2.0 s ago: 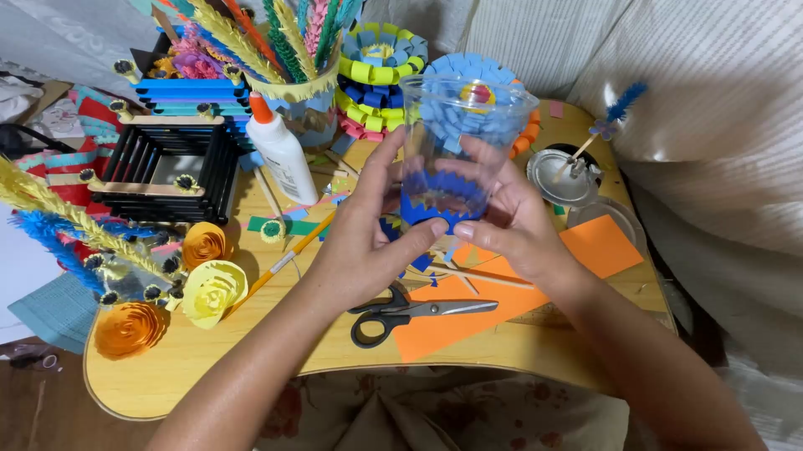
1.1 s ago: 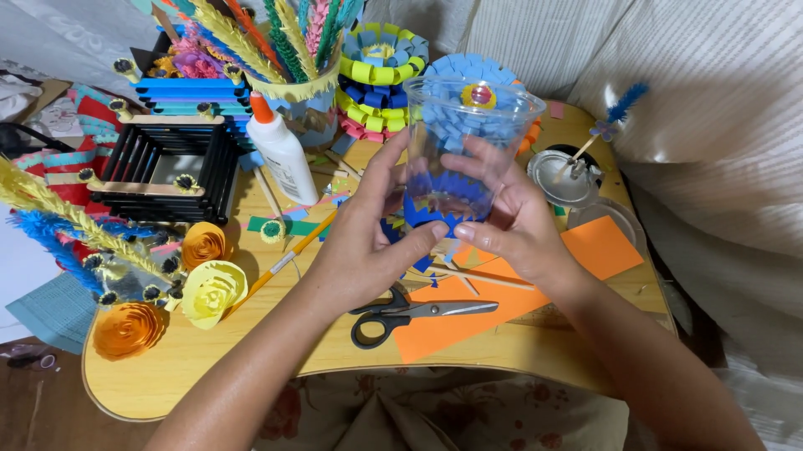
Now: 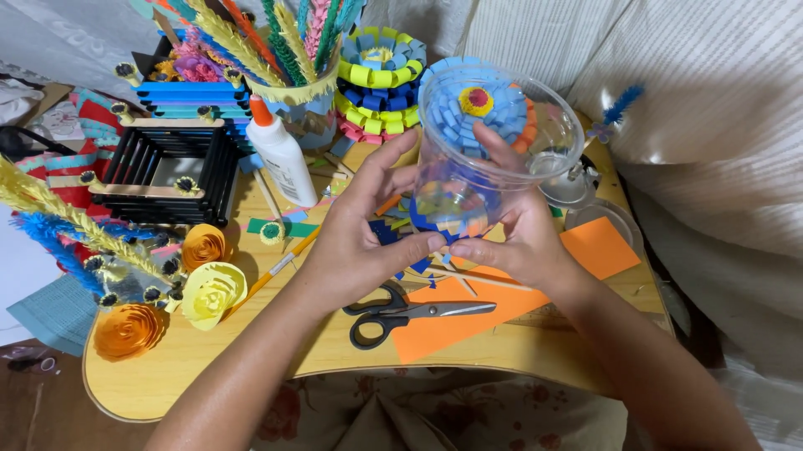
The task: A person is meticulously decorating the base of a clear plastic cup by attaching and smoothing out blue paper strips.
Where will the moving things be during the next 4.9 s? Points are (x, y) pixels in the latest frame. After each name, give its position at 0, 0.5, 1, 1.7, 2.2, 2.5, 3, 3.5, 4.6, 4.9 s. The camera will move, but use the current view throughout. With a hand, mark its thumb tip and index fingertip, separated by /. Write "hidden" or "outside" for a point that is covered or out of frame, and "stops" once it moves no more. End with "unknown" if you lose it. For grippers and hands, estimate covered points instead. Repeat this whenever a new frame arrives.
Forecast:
clear plastic cup: (479, 159) (479, 157) (484, 142) (495, 138) (482, 145) (479, 149) (481, 141) (453, 174) (428, 188) (423, 185)
blue zigzag paper strip: (453, 215) (453, 212) (458, 189) (470, 183) (452, 197) (444, 189) (451, 192) (443, 222) (428, 237) (427, 233)
left hand: (445, 238)/(414, 133) (444, 234)/(413, 133) (444, 230)/(410, 134) (454, 241)/(449, 185) (455, 238)/(413, 149) (461, 238)/(411, 156) (446, 223)/(422, 168) (425, 199)/(391, 129) (405, 183)/(372, 119) (407, 183)/(367, 116)
right hand: (449, 245)/(474, 127) (451, 240)/(473, 130) (477, 211)/(459, 142) (497, 189)/(474, 140) (495, 205)/(462, 140) (472, 208)/(464, 143) (483, 206)/(480, 130) (450, 246)/(462, 132) (438, 255)/(435, 158) (442, 248)/(441, 151)

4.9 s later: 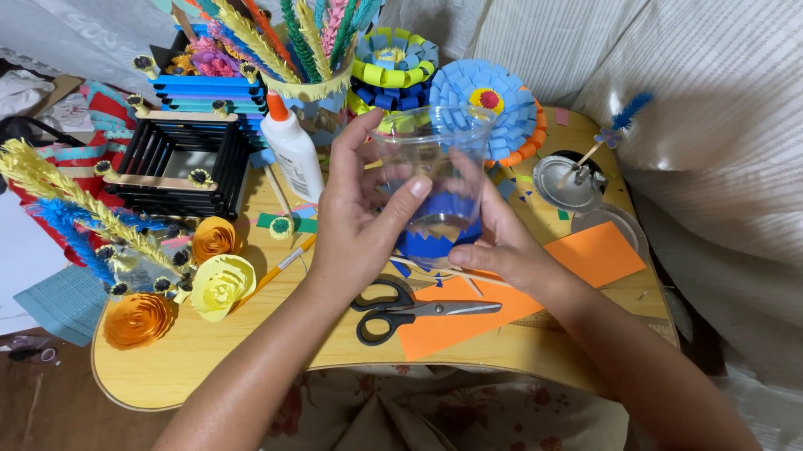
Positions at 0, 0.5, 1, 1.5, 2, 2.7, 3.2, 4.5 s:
clear plastic cup: (435, 185) (445, 180) (449, 188) (505, 160) (489, 146) (485, 161) (451, 125) (462, 134)
blue zigzag paper strip: (438, 233) (443, 231) (448, 234) (462, 202) (447, 179) (459, 205) (428, 182) (432, 196)
left hand: (421, 183)/(383, 116) (432, 210)/(391, 97) (437, 222)/(407, 115) (462, 253)/(440, 155) (456, 219)/(423, 152) (471, 244)/(438, 155) (454, 216)/(390, 129) (460, 212)/(401, 144)
right hand: (452, 248)/(452, 153) (468, 222)/(455, 152) (466, 238)/(450, 156) (484, 233)/(507, 114) (471, 209)/(495, 126) (500, 203)/(495, 128) (481, 193)/(485, 192) (479, 196)/(477, 199)

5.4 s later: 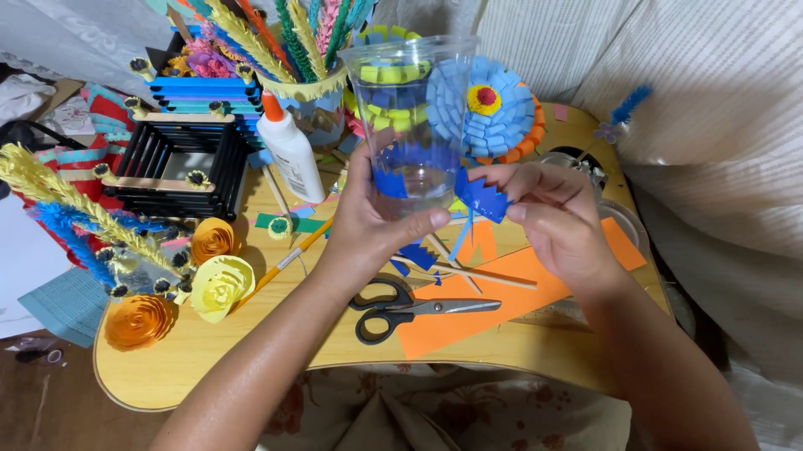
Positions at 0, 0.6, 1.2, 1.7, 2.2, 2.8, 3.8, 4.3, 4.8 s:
clear plastic cup: (412, 125) (422, 102) (471, 121) (501, 155) (491, 118) (455, 95) (447, 98) (433, 93) (492, 136)
blue zigzag paper strip: (452, 179) (492, 181) (465, 199) (471, 206) (475, 205) (467, 205) (458, 208) (473, 197) (478, 186)
left hand: (442, 213)/(401, 137) (399, 188)/(392, 149) (375, 173)/(392, 150) (395, 175)/(412, 167) (405, 184)/(413, 161) (358, 143)/(401, 167) (366, 147)/(388, 165) (331, 132)/(395, 158) (368, 178)/(422, 154)
right hand: (512, 212)/(512, 210) (588, 201)/(579, 198) (546, 195)/(526, 186) (484, 227)/(487, 135) (479, 225)/(485, 133) (484, 238)/(491, 241) (484, 249)/(494, 254) (495, 226)/(506, 223) (517, 232)/(503, 212)

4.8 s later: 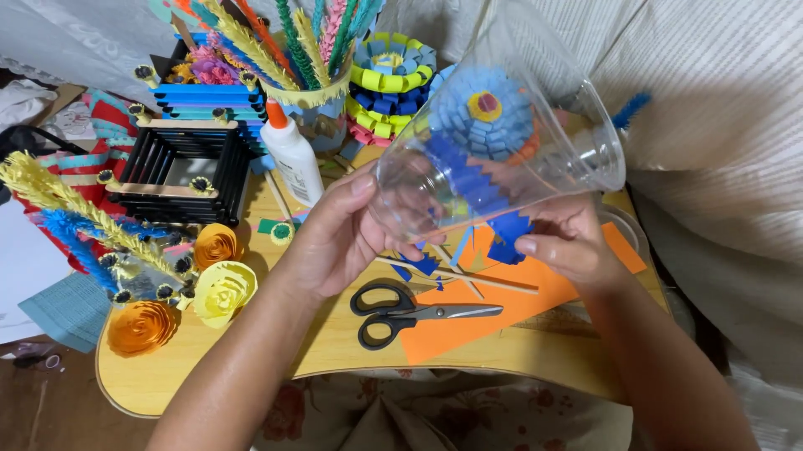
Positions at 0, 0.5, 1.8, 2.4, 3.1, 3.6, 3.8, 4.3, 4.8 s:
clear plastic cup: (492, 144) (508, 146) (509, 152) (508, 152) (506, 152) (501, 147) stops
left hand: (370, 185)/(423, 161) (372, 186)/(435, 186) (378, 190)/(428, 175) (378, 190)/(430, 176) (378, 189)/(428, 177) (376, 186)/(422, 167) (376, 189)/(420, 160) (378, 185)/(419, 149) (380, 186)/(406, 147)
right hand: (517, 239)/(503, 218) (517, 262)/(511, 239) (526, 251)/(506, 239) (526, 250)/(506, 242) (527, 255)/(500, 246) (525, 250)/(509, 227) (528, 251)/(502, 225) (512, 244)/(497, 223) (499, 238)/(490, 226)

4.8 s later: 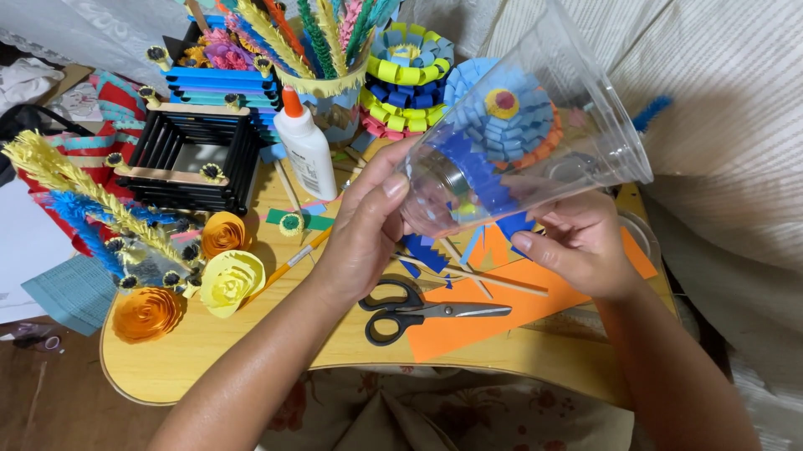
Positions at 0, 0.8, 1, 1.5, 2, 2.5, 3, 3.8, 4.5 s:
blue zigzag paper strip: (486, 183) (480, 184) (477, 178) (478, 181) (481, 193) (482, 199) (471, 195) (479, 200) (477, 201)
left hand: (401, 180)/(427, 141) (420, 193)/(428, 135) (425, 194)/(424, 132) (431, 194)/(420, 127) (438, 197)/(422, 129) (447, 202)/(428, 135) (428, 189)/(415, 126) (441, 197)/(426, 133) (449, 204)/(428, 138)
right hand: (516, 238)/(508, 226) (498, 226)/(484, 214) (493, 225)/(480, 214) (492, 221)/(478, 215) (493, 217)/(478, 230) (490, 219)/(473, 231) (482, 227)/(491, 246) (494, 224)/(477, 235) (493, 220)/(474, 223)

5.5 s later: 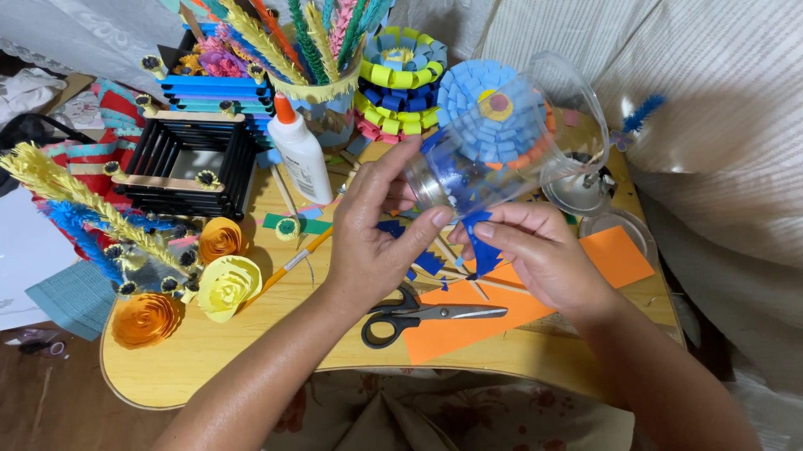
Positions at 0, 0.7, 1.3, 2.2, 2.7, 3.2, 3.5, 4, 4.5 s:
clear plastic cup: (504, 147) (508, 148) (509, 152) (517, 181) (504, 205) (502, 206) stops
blue zigzag paper strip: (467, 204) (466, 205) (471, 210) (484, 214) (480, 224) (478, 227) (477, 226) (475, 227) (482, 223)
left hand: (444, 210)/(416, 143) (454, 220)/(424, 150) (459, 224)/(427, 151) (444, 209)/(442, 164) (450, 218)/(448, 181) (454, 223)/(450, 185) (456, 228)/(451, 183) (460, 235)/(454, 178) (464, 246)/(457, 178)
right hand: (479, 230)/(459, 235) (479, 226)/(459, 226) (483, 225)/(459, 235) (459, 237)/(508, 232) (472, 244)/(489, 229) (468, 246)/(480, 223) (470, 247)/(496, 237) (468, 252)/(490, 236) (495, 230)/(483, 221)

